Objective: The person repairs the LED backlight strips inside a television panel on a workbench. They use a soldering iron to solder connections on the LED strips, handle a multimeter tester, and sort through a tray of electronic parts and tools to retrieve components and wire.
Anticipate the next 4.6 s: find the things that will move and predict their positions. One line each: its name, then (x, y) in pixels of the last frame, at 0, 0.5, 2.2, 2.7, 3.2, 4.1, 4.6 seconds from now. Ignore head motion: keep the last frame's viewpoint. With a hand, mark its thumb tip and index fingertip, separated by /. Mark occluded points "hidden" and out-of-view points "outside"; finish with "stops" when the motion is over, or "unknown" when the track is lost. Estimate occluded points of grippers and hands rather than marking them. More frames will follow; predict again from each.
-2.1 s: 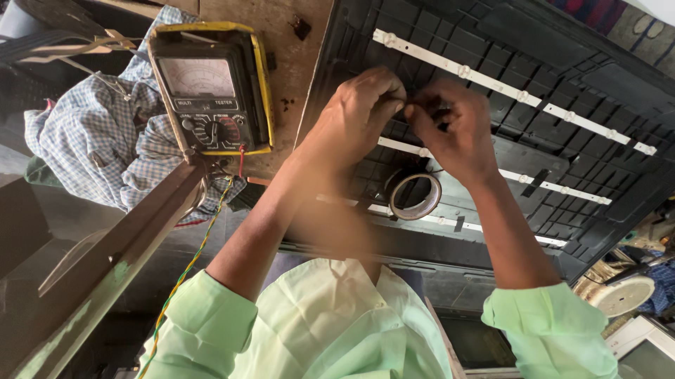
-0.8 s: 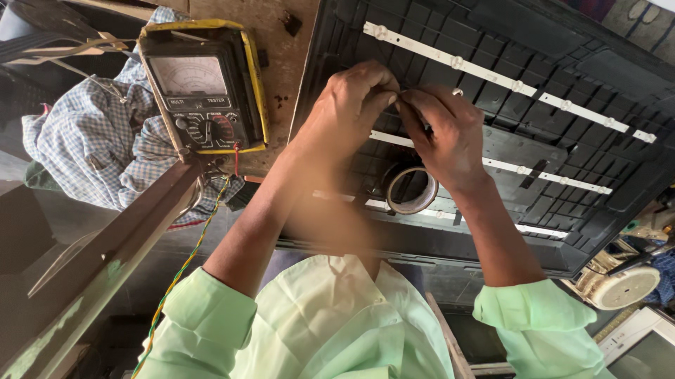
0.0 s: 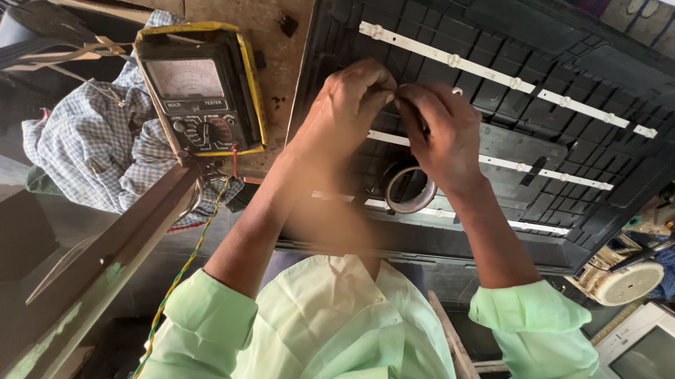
small round yellow flux tin: hidden hidden (628, 195) hidden hidden (400, 107) (394, 109)
left hand: (388, 95)/(385, 89) (387, 91)/(384, 82) (283, 46)/(268, 42) (376, 86)/(371, 74) (380, 88)/(374, 73) (387, 84)/(378, 81) (383, 86)/(379, 85)
right hand: (403, 101)/(405, 90) (399, 95)/(394, 100) (646, 204)/outside unknown

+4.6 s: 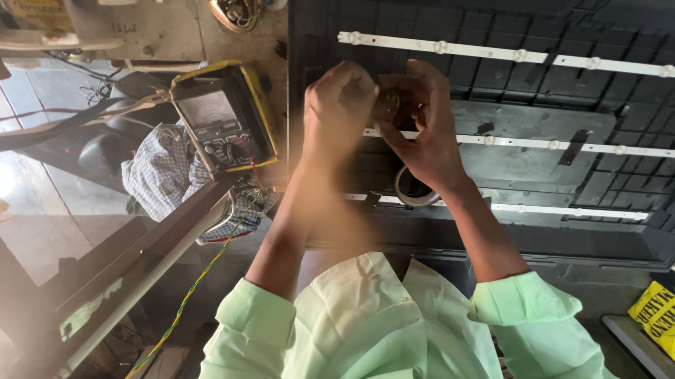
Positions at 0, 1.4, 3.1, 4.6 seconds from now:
soldering iron with black handle: hidden outside outside (464, 75)
small round yellow flux tin: (385, 105) (497, 111) stops
left hand: (370, 85)/(365, 85) (305, 89)/(299, 89) (356, 92)/(347, 86) (367, 99)/(360, 98)
right hand: (379, 126)/(412, 67) outside outside (519, 70)/(503, 78)

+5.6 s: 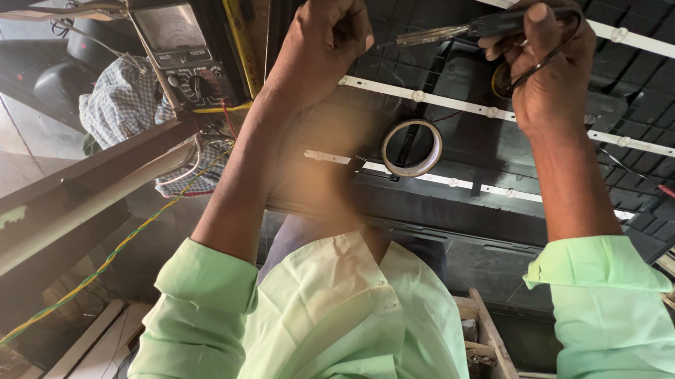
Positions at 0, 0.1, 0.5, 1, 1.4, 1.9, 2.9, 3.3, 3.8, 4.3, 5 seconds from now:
soldering iron with black handle: (475, 28) (475, 29) (475, 28) (474, 28) (478, 27) (475, 27) outside outside hidden hidden (429, 103)
green solder wire spool: hidden hidden hidden hidden hidden hidden hidden outside outside (608, 186) (374, 153)
left hand: (362, 41)/(355, 39) (363, 41)/(354, 41) (361, 40)/(354, 38) (364, 39)/(353, 39) (367, 39)/(354, 38) (366, 36)/(352, 38) (360, 40)/(352, 27) (341, 49)/(332, 13) outside outside (400, 161)/(394, 146)
right hand: (539, 27)/(516, 36) (540, 29)/(517, 37) (541, 31)/(514, 38) (540, 29)/(513, 37) (547, 28)/(515, 30) (544, 29)/(514, 36) outside outside outside outside (416, 166)/(429, 139)

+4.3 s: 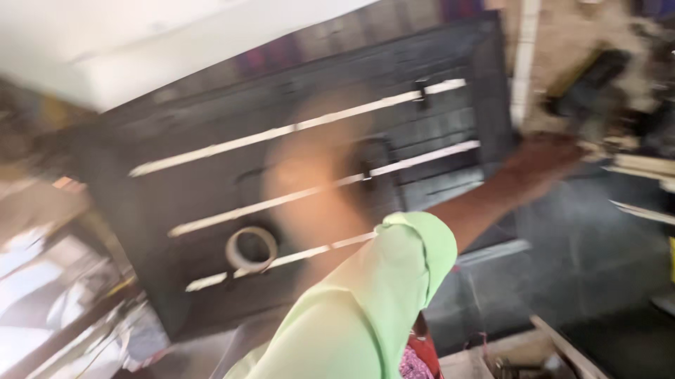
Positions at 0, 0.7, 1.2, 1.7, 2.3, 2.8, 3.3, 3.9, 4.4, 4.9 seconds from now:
soldering iron with black handle: hidden (202, 229) (204, 214) (198, 223) (223, 183) (233, 193) (273, 196) (266, 195) (270, 191) (270, 191)
green solder wire spool: (409, 202) (206, 271) (186, 272) (181, 263) (174, 244) (168, 230) (162, 233) (153, 230) (150, 229) (156, 228)
left hand: (581, 157)/(608, 137) (218, 269)/(212, 261) (197, 263)/(191, 260) (182, 251)/(192, 251) (166, 239)/(159, 235) (169, 226)/(164, 215) (162, 225)/(157, 216) (158, 224)/(154, 217) (153, 222)/(154, 219) (158, 221)/(162, 217)
right hand: outside (226, 269)/(202, 254) (220, 243)/(208, 237) (214, 248)/(199, 242) (232, 218)/(234, 206) (239, 222)/(253, 199) (290, 191)/(291, 190) (278, 187)/(280, 192) (286, 188)/(288, 189) (287, 189)/(288, 189)

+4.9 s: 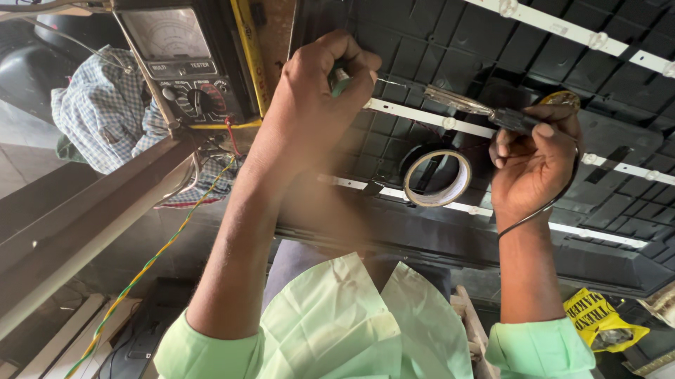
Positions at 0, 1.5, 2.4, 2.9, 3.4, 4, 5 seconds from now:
soldering iron with black handle: (496, 116) (493, 114) (491, 105) (487, 101) stops
left hand: (364, 76)/(363, 70) (366, 76)/(361, 73) (365, 73)/(356, 76) (362, 78)/(350, 79) (367, 73)/(353, 75) (366, 73)/(353, 76) (375, 79)/(362, 74)
right hand: (542, 133)/(532, 130) (544, 129)/(530, 128) (539, 120)/(532, 123) (536, 116)/(525, 116) (537, 114)/(526, 115) (536, 116)/(524, 116) (535, 111)/(520, 104)

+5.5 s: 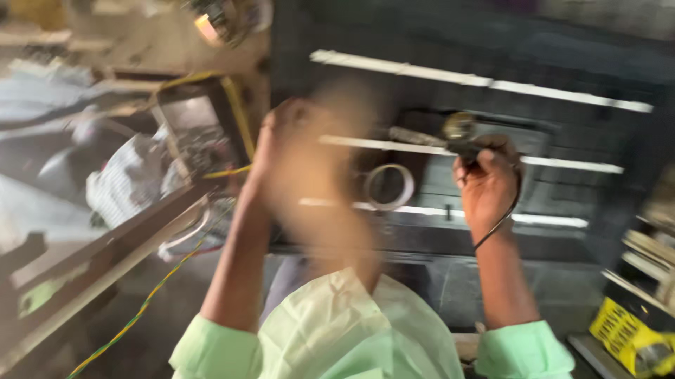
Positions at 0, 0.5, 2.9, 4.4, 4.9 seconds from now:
soldering iron with black handle: (451, 145) outside (670, 259) hidden hidden
left hand: (330, 112)/(320, 109) (305, 112)/(307, 111) (314, 126)/(299, 120) (308, 110)/(321, 108) (316, 105)/(317, 104)
right hand: (490, 153)/(481, 147) outside outside unknown

